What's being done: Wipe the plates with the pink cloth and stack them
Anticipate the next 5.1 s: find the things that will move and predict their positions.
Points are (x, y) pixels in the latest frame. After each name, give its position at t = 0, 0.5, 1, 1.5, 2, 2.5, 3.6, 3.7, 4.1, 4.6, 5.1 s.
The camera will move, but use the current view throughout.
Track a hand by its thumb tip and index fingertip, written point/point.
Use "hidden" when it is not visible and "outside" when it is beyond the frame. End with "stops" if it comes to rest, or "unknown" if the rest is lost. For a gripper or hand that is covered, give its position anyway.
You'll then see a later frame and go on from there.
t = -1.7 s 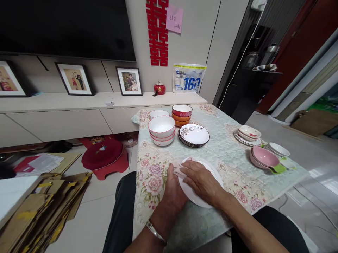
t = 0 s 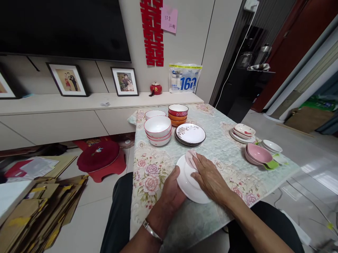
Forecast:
pink cloth: (191, 159) (180, 176) (187, 157) (203, 174) (189, 189) (207, 168) (189, 154) (195, 155) (200, 172) (200, 178) (187, 182)
left hand: (181, 165)/(190, 159) (180, 164)/(192, 165) (185, 167)/(186, 159) (182, 167)/(185, 161) (183, 167)/(187, 166) (183, 167)/(185, 161) (182, 167)/(185, 161) (181, 167)/(184, 161) (182, 167)/(185, 162) (182, 167)/(186, 162) (181, 166)/(184, 165)
right hand: (194, 173)/(191, 157) (186, 198)/(180, 172) (191, 164)/(187, 155) (204, 191)/(205, 171) (199, 208)/(188, 193) (211, 169)/(207, 166) (194, 161)/(188, 151) (199, 163)/(193, 153) (203, 186)/(201, 169) (209, 191)/(203, 177) (197, 198)/(191, 180)

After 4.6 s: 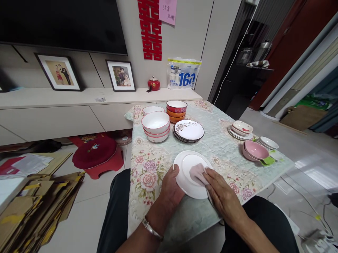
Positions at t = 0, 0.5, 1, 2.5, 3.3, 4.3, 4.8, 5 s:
pink cloth: (198, 174) (185, 178) (185, 156) (194, 163) (192, 155) (183, 162) (187, 175) (186, 176)
right hand: (207, 187)/(201, 173) (195, 193)/(189, 176) (190, 157)/(186, 151) (200, 172)/(197, 161) (196, 158)/(195, 153) (182, 170)/(184, 155) (198, 190)/(189, 171) (199, 184)/(188, 171)

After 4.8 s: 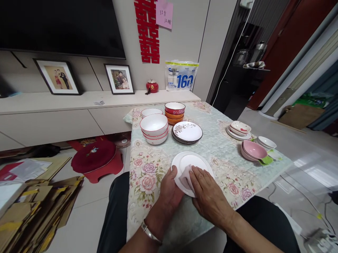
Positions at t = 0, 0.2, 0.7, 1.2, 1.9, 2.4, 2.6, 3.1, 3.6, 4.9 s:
plain white plate: (193, 174) (193, 175) (207, 161) (201, 167) (196, 173) (195, 173) (195, 174) (195, 173) (197, 173) (196, 176)
pink cloth: (186, 177) (186, 177) (223, 159) (227, 185) (216, 152) (198, 155) (184, 152) (194, 164) (172, 163) (178, 154)
left hand: (178, 165)/(183, 159) (174, 162)/(187, 158) (177, 165)/(183, 160) (190, 169)/(192, 159) (191, 171)/(190, 162) (191, 180)/(185, 158) (190, 180)/(186, 157) (190, 185)/(186, 157) (188, 185)/(189, 166) (188, 186)/(184, 156)
right hand: (198, 191)/(189, 173) (199, 186)/(187, 173) (223, 166)/(218, 156) (212, 164)/(210, 158) (214, 153)/(212, 152) (207, 165)/(199, 156) (192, 160)/(186, 152) (199, 170)/(192, 166) (178, 167)/(169, 163) (191, 161)/(180, 151)

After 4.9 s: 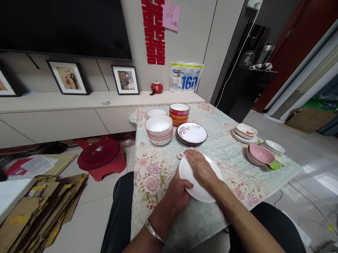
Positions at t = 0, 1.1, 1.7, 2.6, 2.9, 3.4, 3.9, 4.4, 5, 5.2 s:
plain white plate: (201, 179) (201, 174) (199, 175) (200, 175) (202, 177) (199, 174) (205, 177) (207, 189) (197, 174) (206, 177)
pink cloth: (182, 155) (186, 171) (204, 168) (208, 162) (217, 167) (221, 184) (230, 177) (222, 174) (217, 186) (228, 177)
left hand: (193, 188)/(188, 158) (181, 163)/(196, 162) (184, 165)/(189, 159) (195, 174)/(188, 159) (194, 173)/(188, 161) (189, 170)/(184, 162) (191, 172)/(198, 168) (195, 174)/(197, 172) (187, 168)/(186, 164) (189, 169)/(194, 165)
right hand: (195, 163)/(184, 153) (189, 191)/(181, 174) (200, 187)/(200, 169) (211, 177)/(210, 160) (215, 159)/(211, 153) (218, 167)/(214, 169) (217, 164)/(214, 164) (212, 162)/(212, 166) (214, 169)/(212, 170) (217, 162)/(217, 166)

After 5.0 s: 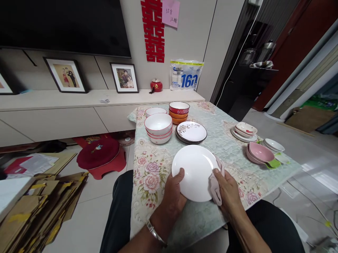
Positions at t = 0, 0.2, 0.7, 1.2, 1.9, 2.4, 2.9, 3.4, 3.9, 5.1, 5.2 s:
plain white plate: (196, 173) (205, 175) (202, 179) (199, 173) (188, 166) (194, 172) (196, 174) (201, 172) (203, 171) stops
pink cloth: (216, 185) (227, 176) (219, 171) (220, 180) (215, 205) (193, 161) (176, 157) (211, 170) (204, 169) (203, 166) (201, 160)
left hand: (186, 167)/(186, 162) (188, 167)/(194, 164) (190, 169)/(191, 165) (184, 166)/(189, 161) (178, 163)/(177, 159) (184, 163)/(182, 157) (180, 160)/(183, 158) (190, 158)/(190, 154) (195, 158)/(192, 152) (184, 153)/(197, 154) (185, 154)/(196, 154)
right hand: (214, 168)/(211, 168) (217, 161)/(216, 164) (211, 158)/(210, 161) (212, 164)/(212, 167) (208, 182)/(207, 190) (206, 173)/(198, 162) (188, 164)/(180, 163) (211, 164)/(202, 163) (209, 158)/(203, 153) (204, 164)/(203, 165) (203, 156)/(202, 156)

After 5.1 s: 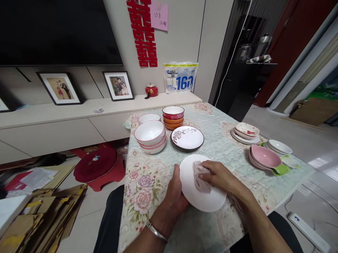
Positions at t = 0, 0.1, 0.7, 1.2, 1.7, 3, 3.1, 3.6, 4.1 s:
plain white plate: (203, 183) (203, 183) (203, 183) (203, 185) (204, 188) (201, 183) (200, 182) (204, 182) (206, 192)
pink cloth: (201, 177) (199, 169) (188, 176) (197, 161) (199, 165) (209, 164) (212, 168) (220, 168) (216, 168)
left hand: (180, 163)/(195, 163) (181, 164)/(193, 163) (181, 164)/(193, 164) (182, 164)/(194, 164) (182, 164)/(197, 164) (186, 166)/(188, 160) (184, 166)/(186, 160) (189, 168)/(195, 166) (193, 171)/(196, 169)
right hand: (202, 175)/(201, 176) (200, 165)/(200, 165) (190, 175)/(185, 175) (200, 162)/(195, 158) (201, 163)/(197, 158) (213, 165)/(208, 160) (215, 166)/(212, 164) (213, 165)/(213, 162) (211, 167)/(209, 164)

